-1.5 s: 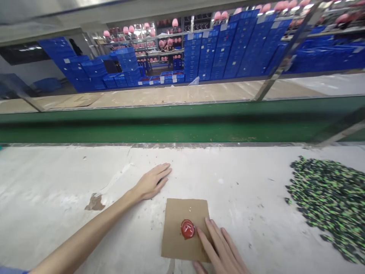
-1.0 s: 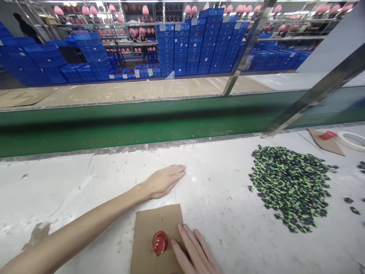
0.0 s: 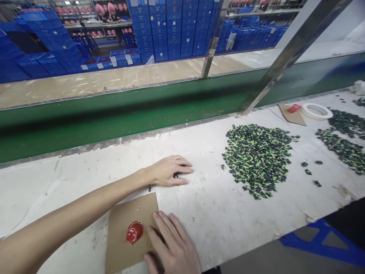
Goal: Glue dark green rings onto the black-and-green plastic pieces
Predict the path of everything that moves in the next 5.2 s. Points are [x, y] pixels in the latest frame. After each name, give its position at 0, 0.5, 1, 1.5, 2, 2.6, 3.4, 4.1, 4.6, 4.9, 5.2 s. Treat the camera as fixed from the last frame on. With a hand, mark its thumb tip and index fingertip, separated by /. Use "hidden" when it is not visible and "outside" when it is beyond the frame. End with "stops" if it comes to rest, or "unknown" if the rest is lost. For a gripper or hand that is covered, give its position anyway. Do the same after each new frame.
small pile of dark green rings: [176, 175] [176, 172] [169, 171] [156, 172] [160, 172] [163, 174] [161, 180] [154, 176] [156, 179] [155, 181] [152, 179]
handful of black-and-green plastic pieces: hidden hidden hidden hidden [236, 156] [216, 165] [208, 175] [209, 176] [221, 173] stops
left hand: [188, 183]/[192, 174] [183, 184]/[186, 179] [178, 181]/[178, 181] [161, 178]/[165, 182] [170, 178]/[174, 171] [174, 183]/[179, 175] [177, 178]/[184, 172] [159, 179]/[166, 180] [174, 175]/[178, 175] [171, 170]/[172, 173] [160, 169]/[161, 172]
right hand: [146, 251]/[147, 230] [146, 250]/[149, 228] [190, 216]/[183, 201] [221, 170]/[219, 166] [229, 160]/[236, 145] [211, 167]/[207, 156] [191, 170]/[187, 158] [191, 178]/[191, 174] [195, 176]/[193, 178] [197, 178]/[195, 178] [198, 179]/[197, 178]

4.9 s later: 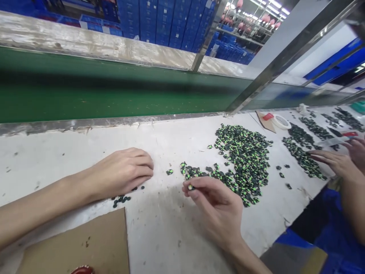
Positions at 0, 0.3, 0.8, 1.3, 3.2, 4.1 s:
small pile of dark green rings: [124, 190] [120, 187] [120, 177] stops
black-and-green plastic piece: [191, 187] [194, 189] [184, 192] [175, 214] outside hidden
left hand: [152, 174]/[151, 178] [133, 173]/[135, 176] [143, 186]/[146, 190] [113, 193]/[117, 199] unknown
right hand: [190, 188]/[189, 189] [192, 191]/[193, 191] [183, 195]/[183, 196] [178, 211]/[176, 216] unknown

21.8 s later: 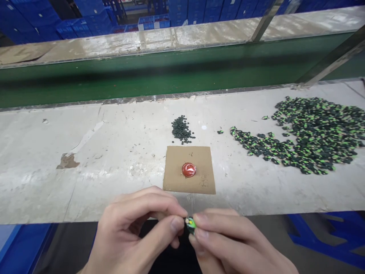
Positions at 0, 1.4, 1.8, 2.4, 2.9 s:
left hand: [177, 217]/[191, 226] [184, 225]/[196, 221] [182, 221]/[197, 224] [181, 221]/[199, 221] [180, 222]/[200, 224]

